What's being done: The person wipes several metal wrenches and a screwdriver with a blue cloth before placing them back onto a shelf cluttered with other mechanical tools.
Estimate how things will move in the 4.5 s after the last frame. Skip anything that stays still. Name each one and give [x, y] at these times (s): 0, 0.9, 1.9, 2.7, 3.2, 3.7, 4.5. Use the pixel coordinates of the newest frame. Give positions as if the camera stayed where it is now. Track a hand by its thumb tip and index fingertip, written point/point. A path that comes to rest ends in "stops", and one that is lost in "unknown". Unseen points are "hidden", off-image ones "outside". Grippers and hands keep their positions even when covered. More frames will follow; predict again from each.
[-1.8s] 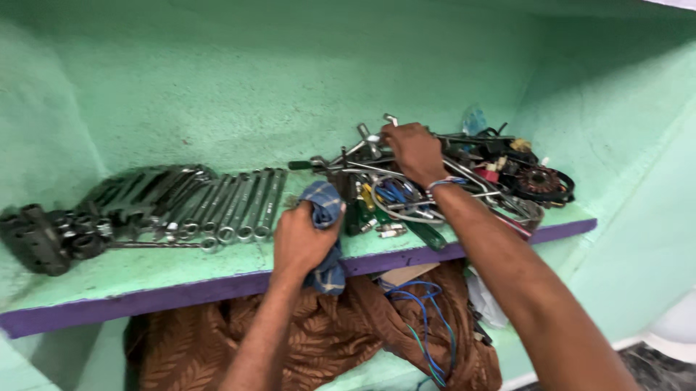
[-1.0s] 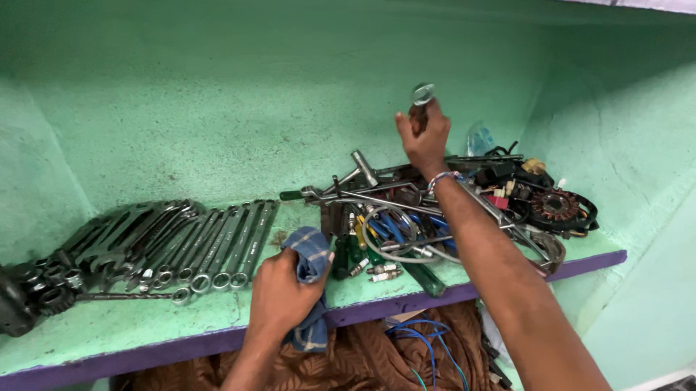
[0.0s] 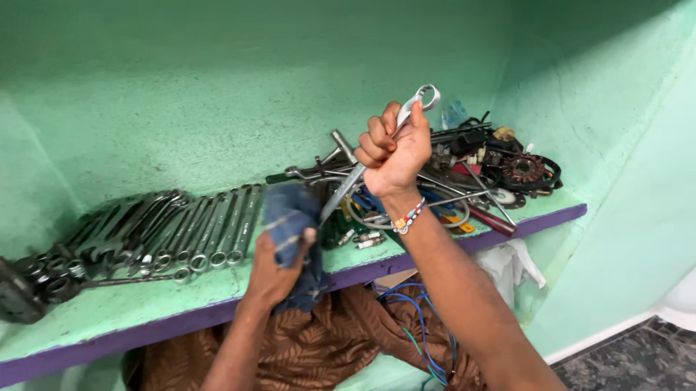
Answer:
blue checked cloth: [294, 241] [286, 267] [263, 304] [285, 327] [266, 323] [256, 311] [253, 337]
long silver ring wrench: [370, 161] [314, 162] [300, 174] [264, 182] [261, 240] [279, 307] [360, 250]
left hand: [311, 232]/[302, 226] [278, 218]/[283, 217] [283, 318]/[266, 291] [297, 291]/[286, 282] [262, 289]/[273, 278] [248, 256]/[252, 258] [243, 276]/[253, 289]
right hand: [422, 100]/[394, 130] [292, 202]/[284, 208] [290, 201]/[283, 211] [273, 215]/[273, 234] [289, 251]/[283, 281] [309, 357]/[316, 364] [345, 250]/[333, 248]

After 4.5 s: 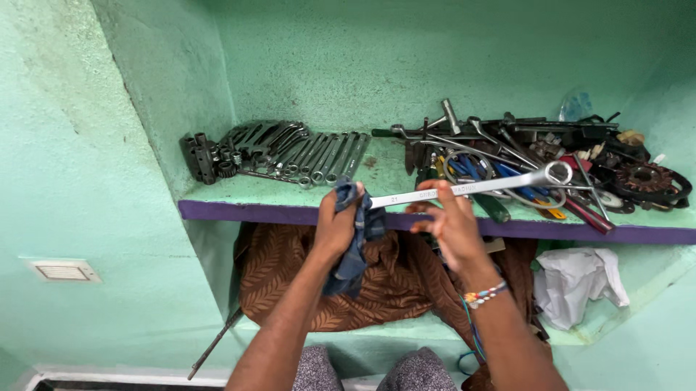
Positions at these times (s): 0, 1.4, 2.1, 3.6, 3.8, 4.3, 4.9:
blue checked cloth: [355, 234] [342, 267] [312, 188] stops
long silver ring wrench: [457, 190] [428, 169] [397, 148] [364, 162] stops
left hand: [358, 186]/[362, 200] [369, 239]/[363, 235] [326, 160]/[313, 165] [323, 166]/[311, 166] [322, 166]/[309, 167] [323, 168]/[310, 165] [325, 169]/[309, 172]
right hand: [444, 186]/[432, 185] [418, 172]/[414, 176] [381, 153]/[380, 148] [362, 168]/[369, 161] [357, 170]/[368, 160] [342, 179]/[366, 158] [345, 191]/[368, 157]

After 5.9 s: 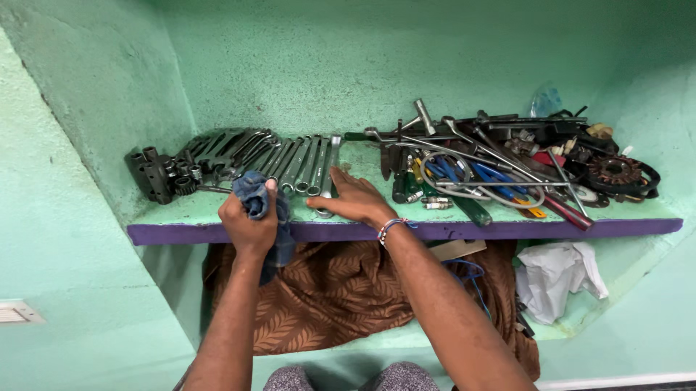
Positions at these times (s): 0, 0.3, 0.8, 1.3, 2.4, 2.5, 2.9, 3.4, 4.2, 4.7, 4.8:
blue checked cloth: [264, 215] [266, 213] [301, 185] [308, 184] [301, 188] [301, 187] [302, 188] [298, 188] [370, 245] [351, 223] [357, 234]
long dull steel ring wrench: [492, 151] [492, 151] [492, 151] [492, 151] [495, 154] [493, 152] [498, 143] [460, 130] [341, 194] [346, 221] [350, 211]
left hand: [274, 180]/[264, 187] [275, 179]/[264, 185] [308, 175]/[288, 162] [311, 190]/[291, 169] [307, 188]/[294, 189] [305, 192]/[293, 189] [304, 192]/[293, 192] [303, 175]/[295, 178] [367, 218]/[370, 227] [339, 171]/[342, 184] [356, 193]/[354, 199]
right hand: [310, 204]/[337, 167] [308, 203]/[336, 167] [321, 182]/[345, 156] [395, 189]/[398, 182] [526, 174]/[527, 166] [523, 170]/[523, 164] [517, 167]/[524, 160] [489, 145]/[499, 135] [375, 260]/[379, 242] [396, 280]/[387, 274] [400, 266]/[390, 265]

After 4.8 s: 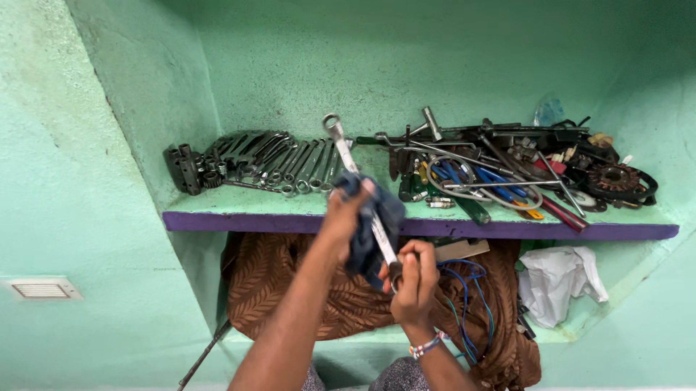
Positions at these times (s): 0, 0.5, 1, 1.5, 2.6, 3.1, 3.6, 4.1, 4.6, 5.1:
blue checked cloth: [372, 226] [377, 256] [339, 225] [371, 287] [346, 214] [365, 238] [309, 235] [338, 260] [362, 325] [366, 265]
long dull steel ring wrench: [367, 203] [379, 231] [392, 228] [442, 203] [380, 264] [383, 267] [396, 303] [393, 291] [372, 205] [359, 183]
left hand: [372, 188]/[370, 194] [380, 210]/[371, 208] [321, 175]/[335, 181] [367, 268]/[370, 262] [373, 224]/[370, 222] [364, 222]/[366, 219] [299, 199]/[304, 202] [337, 230]/[336, 227] [370, 294]/[365, 292] [358, 213]/[361, 220]
right hand: [410, 254]/[401, 254] [418, 287]/[406, 287] [500, 242]/[484, 249] [478, 176]/[452, 180] [379, 251]/[371, 257] [376, 265]/[377, 273] [391, 275]/[376, 299] [373, 296]/[379, 295] [377, 224]/[366, 214] [368, 203]/[357, 190]

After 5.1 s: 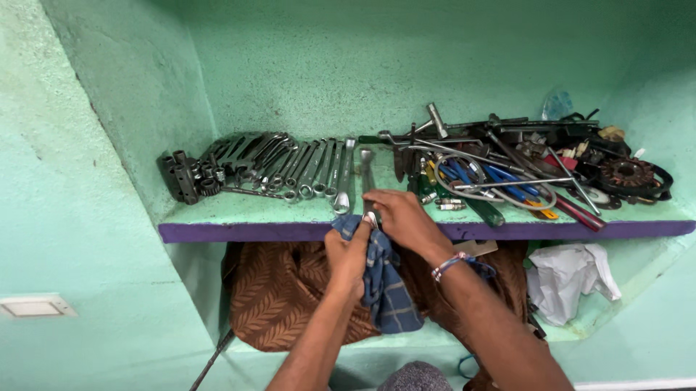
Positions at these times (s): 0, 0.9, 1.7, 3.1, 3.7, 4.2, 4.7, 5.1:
blue checked cloth: [380, 274] [356, 228] [355, 206] [356, 205] [343, 186] stops
long dull steel ring wrench: [369, 187] [361, 176] stops
large silver ring wrench: [439, 140] [439, 140] [439, 140] [439, 140] [437, 138] [446, 101] [507, 86] [525, 86]
left hand: [369, 219]/[372, 226] [368, 231]/[354, 228] [375, 231]/[363, 214] [373, 219]/[357, 197] [362, 197]/[345, 177] [366, 196]/[348, 183] [370, 194]/[351, 186] [365, 187]/[349, 181]
right hand: [377, 206]/[366, 193] [360, 196]/[363, 184] [394, 156]/[367, 134] [382, 118]/[385, 117] [386, 147]/[387, 133] [421, 83]/[419, 79] [540, 24]/[521, 33] [618, 35]/[586, 41]

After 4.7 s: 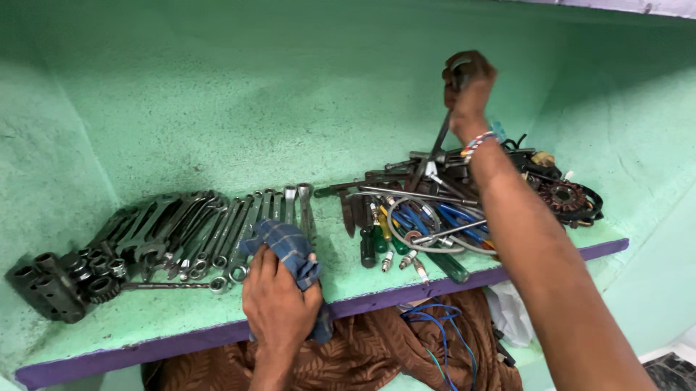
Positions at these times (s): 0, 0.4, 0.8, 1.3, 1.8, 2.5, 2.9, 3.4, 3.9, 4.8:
blue checked cloth: [288, 261] [283, 259] [372, 351] [381, 382] [393, 388] [329, 340] [283, 348] outside outside [286, 345]
large silver ring wrench: [446, 122] [469, 129] [433, 272] [347, 352] [361, 322] [339, 358] [349, 348] [400, 308] [307, 329] [338, 372]
left hand: [313, 264]/[288, 256] [305, 259]/[284, 252] [323, 314]/[359, 305] [359, 331]/[364, 331] [397, 383]/[391, 362] [289, 268]/[297, 285] [247, 290]/[254, 295] [284, 369]/[295, 363] outside [308, 347]/[319, 336]
right hand: [470, 57]/[453, 66] [556, 77]/[525, 82] [508, 373]/[482, 347] outside outside/[393, 385] outside/[385, 388] [457, 361]/[432, 354] [390, 288]/[376, 277] [306, 325]/[280, 342] [340, 353]/[322, 326]

